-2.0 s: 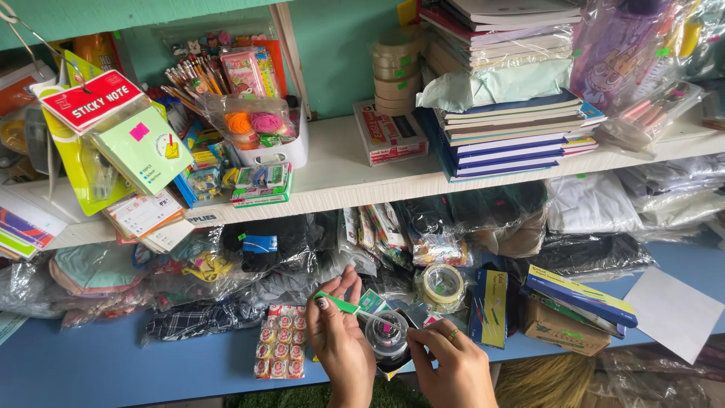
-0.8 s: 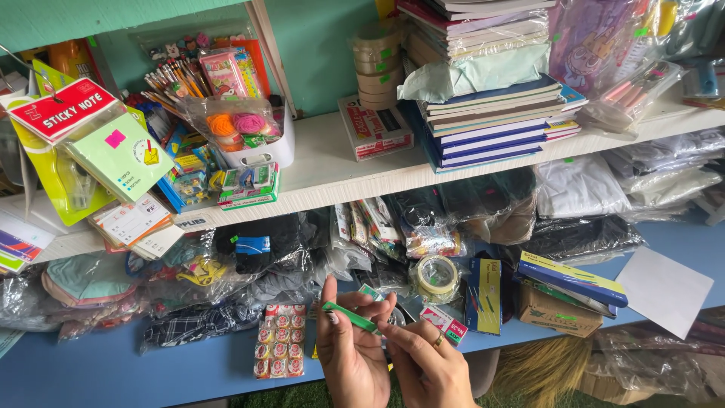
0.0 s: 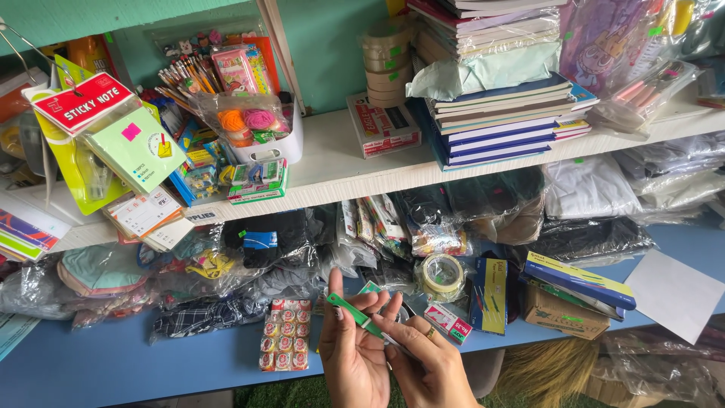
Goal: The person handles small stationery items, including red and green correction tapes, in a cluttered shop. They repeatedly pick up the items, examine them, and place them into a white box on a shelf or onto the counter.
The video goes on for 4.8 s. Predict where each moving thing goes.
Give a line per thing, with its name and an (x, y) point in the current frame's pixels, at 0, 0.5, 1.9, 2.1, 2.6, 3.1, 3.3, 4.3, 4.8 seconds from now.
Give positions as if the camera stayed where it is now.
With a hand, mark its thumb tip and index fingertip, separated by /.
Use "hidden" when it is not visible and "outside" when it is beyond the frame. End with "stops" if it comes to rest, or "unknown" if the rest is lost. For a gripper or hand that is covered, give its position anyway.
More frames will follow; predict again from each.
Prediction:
green plastic paper fastener: (355, 315) (363, 323) (363, 309) (365, 312) (374, 318) (378, 314) (381, 315) (385, 311) (385, 308)
left hand: (337, 308)/(336, 274) (345, 317)/(340, 283) (353, 311)/(332, 293) (358, 315)/(337, 296) (358, 316)/(347, 303) (361, 311)/(352, 295) (363, 312)/(355, 295) (363, 311)/(361, 296) (356, 302)/(363, 300)
right hand: (392, 351)/(381, 321) (395, 344)/(400, 328) (391, 332)/(393, 312) (392, 330)/(393, 313) (403, 336)/(401, 316) (408, 329)/(407, 308) (410, 326)/(407, 310) (415, 316)/(410, 304) (417, 313)/(411, 302)

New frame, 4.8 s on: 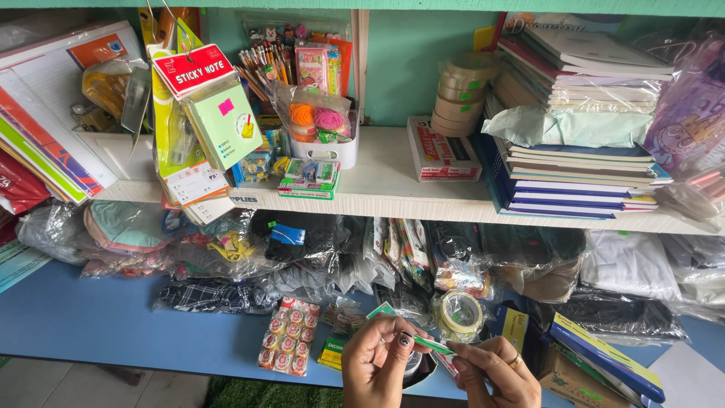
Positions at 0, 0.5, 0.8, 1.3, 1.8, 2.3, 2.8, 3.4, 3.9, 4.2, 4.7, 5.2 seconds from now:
green plastic paper fastener: (431, 345) (426, 338) (427, 338) (431, 347) (435, 350) (358, 330) (288, 318) (269, 297) (163, 239) (16, 111) (59, 99) (92, 100)
left hand: (408, 333)/(413, 332) (401, 323)/(407, 322) (402, 326)/(408, 324) (412, 337)/(414, 335) (413, 337)/(417, 337) (330, 313)/(336, 313) (250, 303)/(256, 305) (233, 290)/(237, 290) (142, 234)/(140, 227) (8, 112)/outside (61, 99)/(48, 88) (95, 105)/(84, 92)
right hand: (458, 356)/(455, 344) (457, 355)/(455, 344) (457, 356)/(457, 342) (459, 361)/(462, 347) (459, 368)/(460, 358) (386, 352)/(399, 336) (331, 344)/(333, 335) (305, 310)/(309, 307) (196, 252)/(206, 246) (139, 203)/(131, 187) (164, 144)/(148, 137) (167, 130)/(138, 108)

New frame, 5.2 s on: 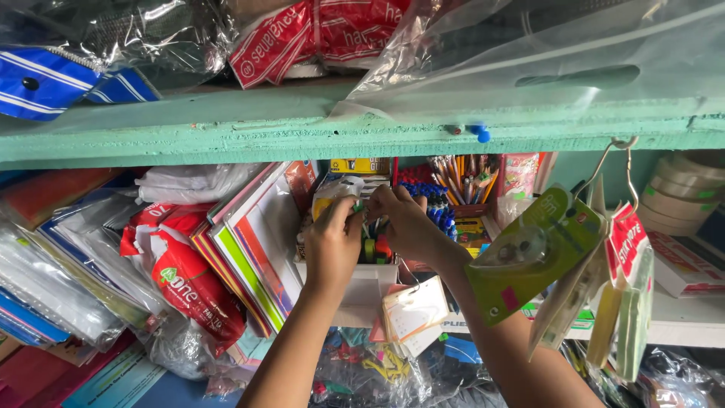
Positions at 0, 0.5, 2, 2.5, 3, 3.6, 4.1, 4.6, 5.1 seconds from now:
left hand: (357, 211)/(354, 200) (363, 201)/(356, 194) (352, 256)/(343, 235) unknown
right hand: (399, 228)/(374, 208) (399, 228)/(379, 213) (421, 291)/(419, 253) outside outside outside outside outside outside

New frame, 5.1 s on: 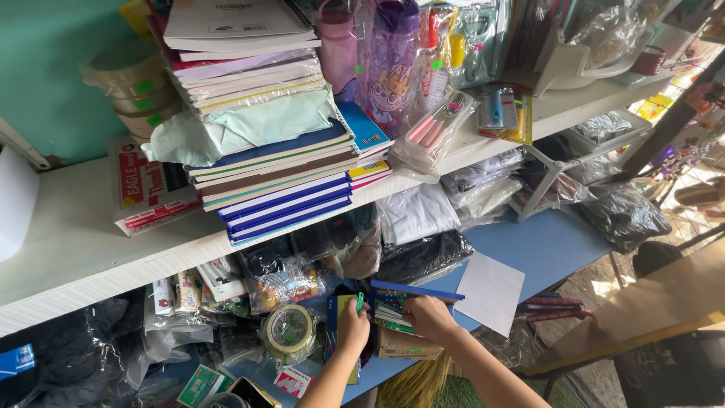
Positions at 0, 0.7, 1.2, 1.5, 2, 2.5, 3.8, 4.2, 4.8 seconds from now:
green plastic paper fastener: (360, 303) (371, 306) (356, 300) (331, 302) (219, 358) outside outside outside outside
long blue and yellow box: (417, 291) (413, 296) (415, 299) (416, 296) (418, 309) stops
left hand: (365, 308)/(366, 305) (379, 309)/(376, 305) (367, 303)/(363, 304) (333, 301)/(329, 301) (220, 349)/(239, 335) outside outside outside outside
right hand: (406, 316)/(406, 316) (405, 315)/(404, 314) (407, 326)/(404, 316) (398, 330)/(396, 302) (301, 379)/(287, 363) outside outside outside outside

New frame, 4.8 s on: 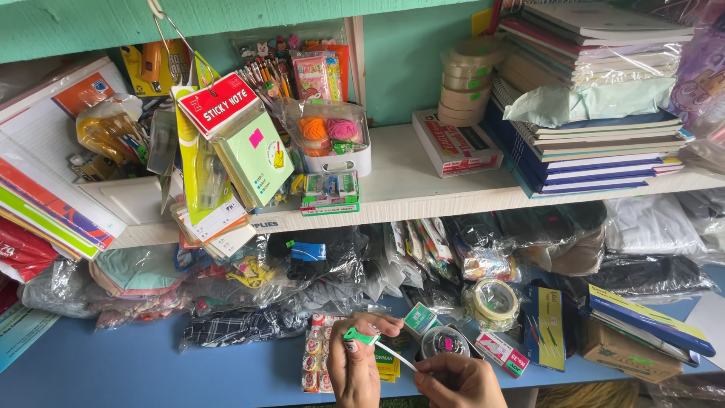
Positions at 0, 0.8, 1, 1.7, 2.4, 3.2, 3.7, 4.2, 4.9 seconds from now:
green plastic paper fastener: (364, 338) (377, 330) (386, 331) (387, 335) (413, 339) (411, 342) (397, 331) (384, 334) (392, 339)
left hand: (352, 338)/(372, 331) (360, 326)/(379, 311) (368, 329)/(382, 307) (368, 331)/(362, 298) (397, 341)/(395, 337) (402, 339)/(400, 338) (390, 332)/(390, 327) (375, 324)/(378, 326) (380, 332)/(381, 329)
right hand: (420, 378)/(418, 372) (415, 365)/(417, 357) (411, 357)/(417, 346) (409, 358)/(421, 340) (428, 340)/(430, 332) (420, 335)/(419, 337) (414, 328)/(402, 324) (399, 370)/(400, 362) (418, 368)/(417, 358)

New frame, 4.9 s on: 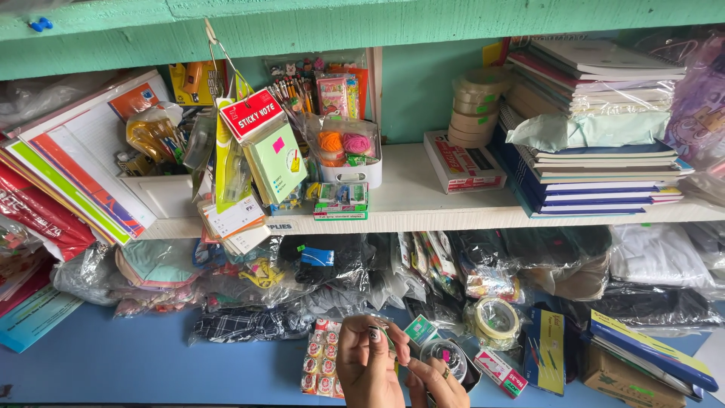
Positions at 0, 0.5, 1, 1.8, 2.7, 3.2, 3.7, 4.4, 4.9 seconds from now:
green plastic paper fastener: (390, 340) (401, 340) (399, 331) (384, 313) (222, 279) (142, 135) (127, 137) (172, 152) hidden
left hand: (378, 329)/(379, 327) (384, 331)/(388, 333) (375, 319)/(379, 320) (361, 299)/(363, 297) (225, 289)/(224, 277) (149, 146)/(143, 142) (135, 144)/(128, 141) (169, 162)/(164, 155) (168, 174)/(170, 160)
right hand: (414, 373)/(413, 362) (437, 357)/(434, 346) (431, 359)/(433, 352) (418, 341)/(418, 334) (264, 309)/(266, 300) (203, 236)/(192, 216) (198, 178)/(188, 171) (188, 163)/(178, 154) (173, 147)/(169, 142)

